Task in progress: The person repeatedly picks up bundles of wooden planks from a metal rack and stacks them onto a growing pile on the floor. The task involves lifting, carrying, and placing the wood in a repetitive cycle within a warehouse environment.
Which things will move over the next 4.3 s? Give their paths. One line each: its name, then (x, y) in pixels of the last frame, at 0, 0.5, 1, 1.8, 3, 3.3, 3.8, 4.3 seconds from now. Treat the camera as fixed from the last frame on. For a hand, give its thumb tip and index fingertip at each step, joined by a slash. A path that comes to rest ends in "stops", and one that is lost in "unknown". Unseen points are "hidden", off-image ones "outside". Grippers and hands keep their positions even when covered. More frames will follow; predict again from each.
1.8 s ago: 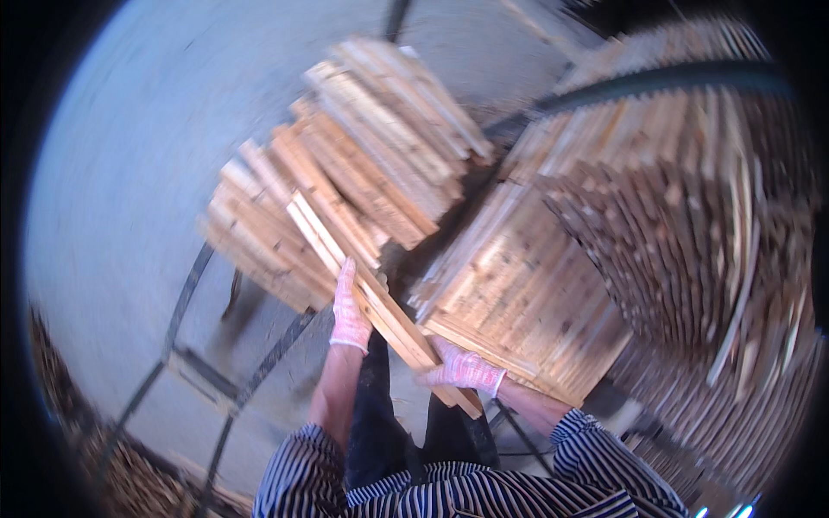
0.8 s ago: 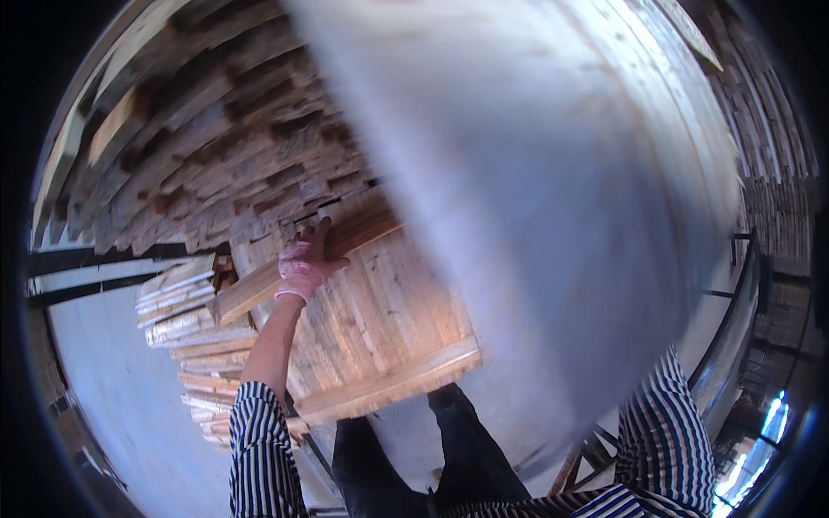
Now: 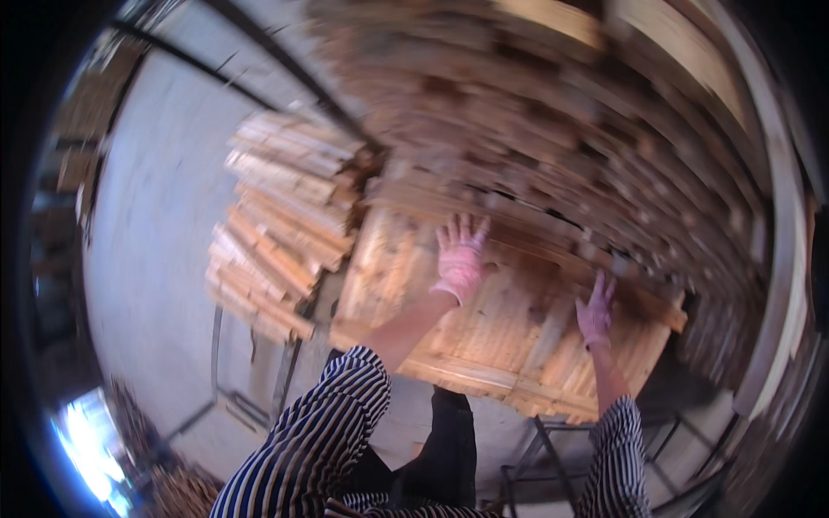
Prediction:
reddish wooden plank: (596, 278) (621, 282) stops
bundle of wooden planks: (275, 246) (275, 246) (265, 258) (260, 324) (429, 280) (443, 345) (426, 295) (410, 274)
left hand: (492, 264)/(481, 215) (314, 304)/(300, 308) (283, 268)/(274, 284) (259, 330)/(277, 325) (369, 346)/(383, 304) (399, 322)/(387, 300) (436, 303)/(401, 261) (385, 258)/(360, 215)
right hand: (579, 301)/(603, 271) (340, 312)/(340, 277) (288, 280)/(303, 251) (270, 345)/(289, 330) (420, 367)/(451, 315) (487, 363)/(494, 349) (494, 332)/(532, 314) (434, 304)/(480, 289)

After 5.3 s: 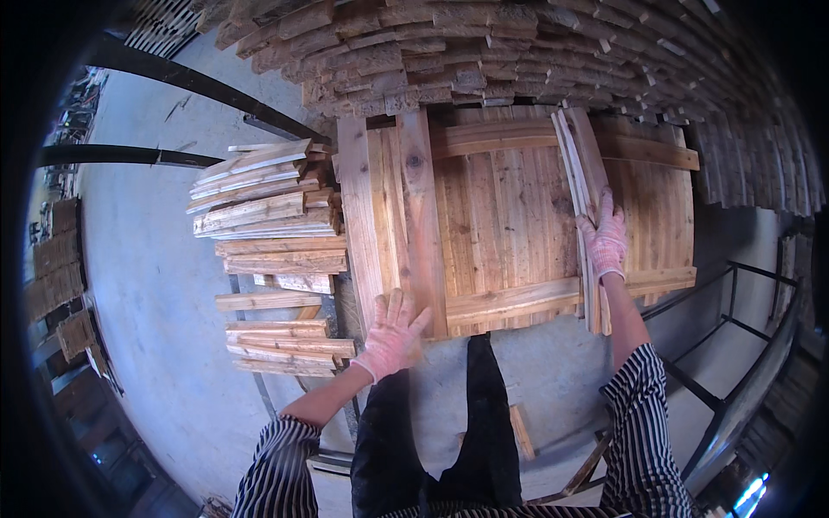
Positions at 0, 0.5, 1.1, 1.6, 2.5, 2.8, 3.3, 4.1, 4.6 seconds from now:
bundle of wooden planks: (288, 347) (288, 347) (288, 347) (288, 347) (288, 347) (285, 348) (285, 352) (288, 340) (342, 374)
left hand: (415, 363)/(428, 311) (392, 287)/(357, 252) (368, 249)/(358, 252) (370, 254)/(356, 258) (312, 333)/(312, 349) (301, 343)/(300, 364) (293, 362)/(292, 380) (292, 350)/(293, 361) (334, 383)/(347, 372)
right hand: (582, 218)/(609, 189) (512, 225)/(537, 194) (553, 218)/(574, 186) (560, 215)/(585, 189) (329, 346)/(321, 313) (311, 341)/(304, 320) (320, 358)/(301, 328) (289, 345)/(302, 331) (337, 390)/(350, 362)

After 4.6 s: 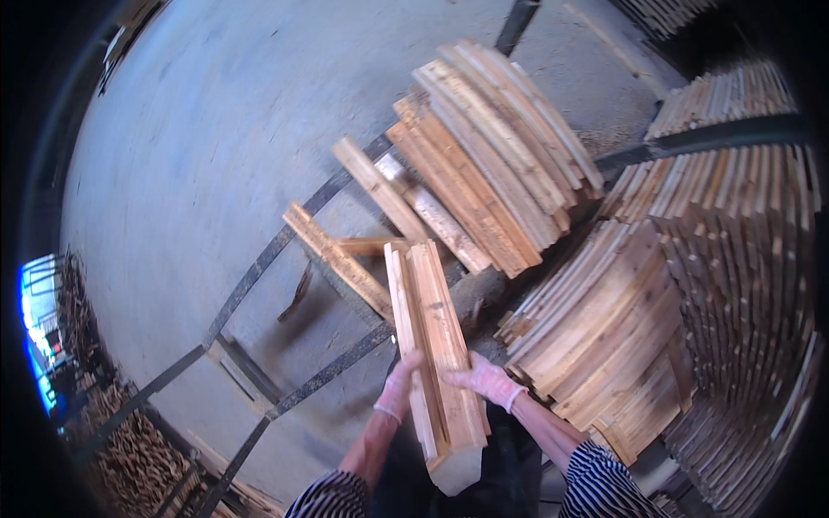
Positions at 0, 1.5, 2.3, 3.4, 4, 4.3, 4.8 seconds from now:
bundle of wooden planks: (434, 356) (652, 397) (624, 358) (610, 343) (608, 336) (611, 339) (609, 345)
left hand: (418, 357)/(427, 352) (635, 394)/(631, 383) (616, 344)/(608, 331) (626, 348)/(615, 334) (623, 344)/(611, 330) (627, 346)/(615, 333) (624, 349)/(613, 338)
right hand: (444, 378)/(454, 354) (657, 427)/(652, 400) (627, 390)/(645, 382) (640, 386)/(650, 381) (646, 408)/(657, 409) (640, 390)/(649, 387) (645, 405)/(650, 399)

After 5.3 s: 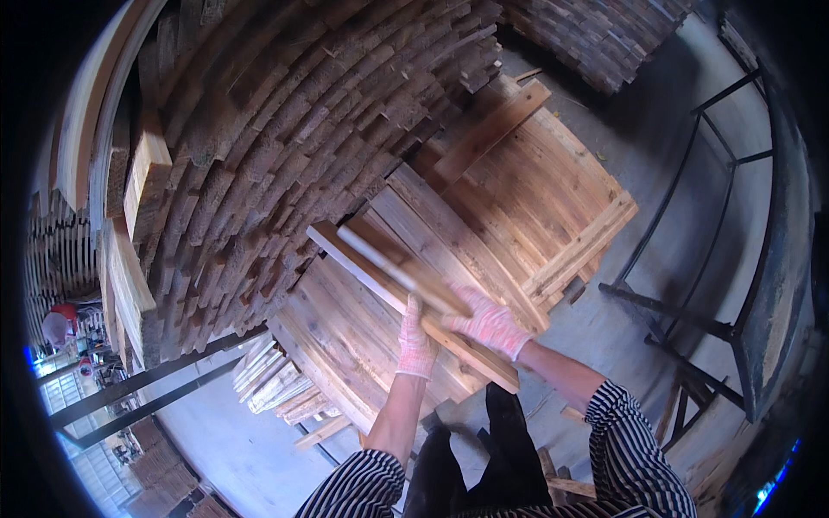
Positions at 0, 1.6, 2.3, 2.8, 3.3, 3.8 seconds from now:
bundle of wooden planks: (414, 300) (440, 277) stops
rough-edged wooden plank: (339, 474) (339, 474) (365, 459) (319, 448) (306, 450) (299, 435)
pale wooden plank: (321, 433) (321, 433) (321, 433) (321, 433) (309, 453) (288, 440)
left hand: (405, 297)/(416, 289) (412, 389)/(378, 385) (374, 444)/(388, 456) (352, 437)/(345, 435) (329, 455)/(320, 448) (280, 436)/(295, 414)
right hand: (438, 321)/(448, 277) (503, 244)/(498, 210) (365, 466)/(355, 450) (356, 457)/(348, 431) (344, 461)/(331, 432) (360, 470)/(351, 432)

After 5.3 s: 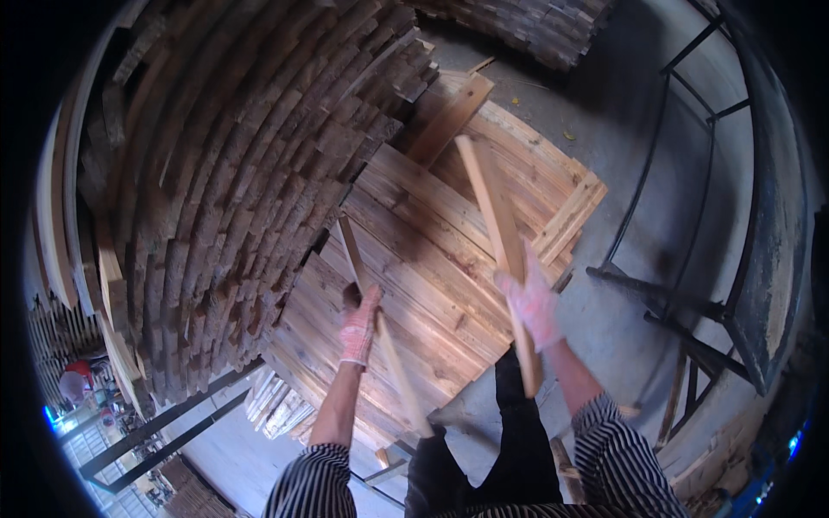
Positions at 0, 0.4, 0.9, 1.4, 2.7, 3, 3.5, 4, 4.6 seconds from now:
rough-edged wooden plank: (499, 259) (472, 190) (482, 191) stops
pale wooden plank: (378, 324) (405, 310) (476, 187) (501, 162) hidden hidden hidden (495, 174) (495, 174)
small bundle of wooden planks: (324, 423) (324, 423) (324, 423) (324, 423) (329, 425) (327, 453) (329, 485) (263, 476) (300, 389)
left hand: (376, 290)/(363, 285) (391, 281)/(382, 281) (476, 279)/(428, 237) (477, 298)/(445, 243) (353, 418)/(358, 411) (352, 448)/(361, 433) (364, 476)/(374, 461) (291, 478)/(290, 449) (329, 400)/(335, 375)
right hand: (493, 276)/(525, 238) (468, 195)/(480, 165) (496, 225)/(495, 186) (497, 173)/(493, 145) (344, 396)/(358, 386) (367, 440)/(378, 434) (366, 488)/(381, 468) (339, 488)/(306, 444) (367, 424)/(358, 364)

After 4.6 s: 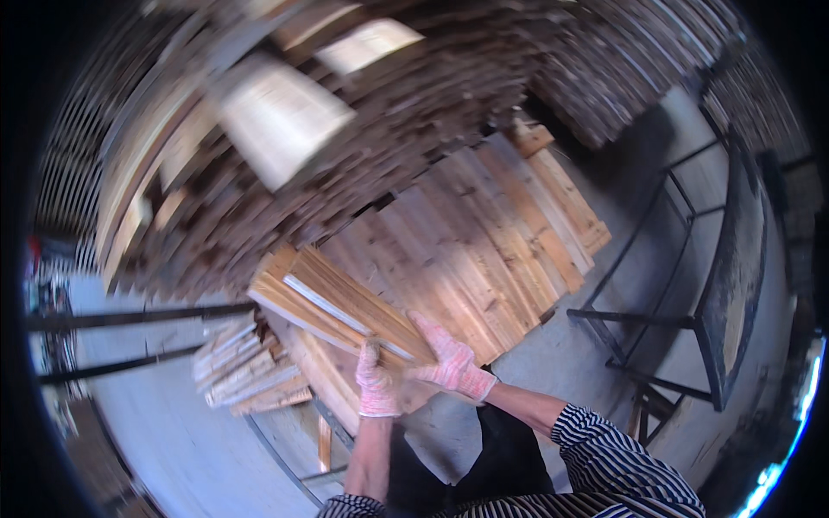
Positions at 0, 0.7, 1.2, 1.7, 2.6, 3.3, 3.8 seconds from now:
small bundle of wooden planks: (347, 317) (473, 270) (538, 213) (519, 214) (594, 276) (558, 315) (538, 319)
left hand: (367, 342)/(371, 322) (451, 258)/(455, 260) (503, 204)/(500, 213) (500, 210)/(494, 218) (466, 284)/(438, 286) (313, 382)/(313, 390) (322, 375)/(307, 391)
right hand: (405, 373)/(411, 310) (548, 199)/(549, 182) (539, 242)/(539, 218) (559, 181)/(556, 168) (564, 300)/(570, 287) (566, 300)/(560, 307) (544, 299)/(557, 282)

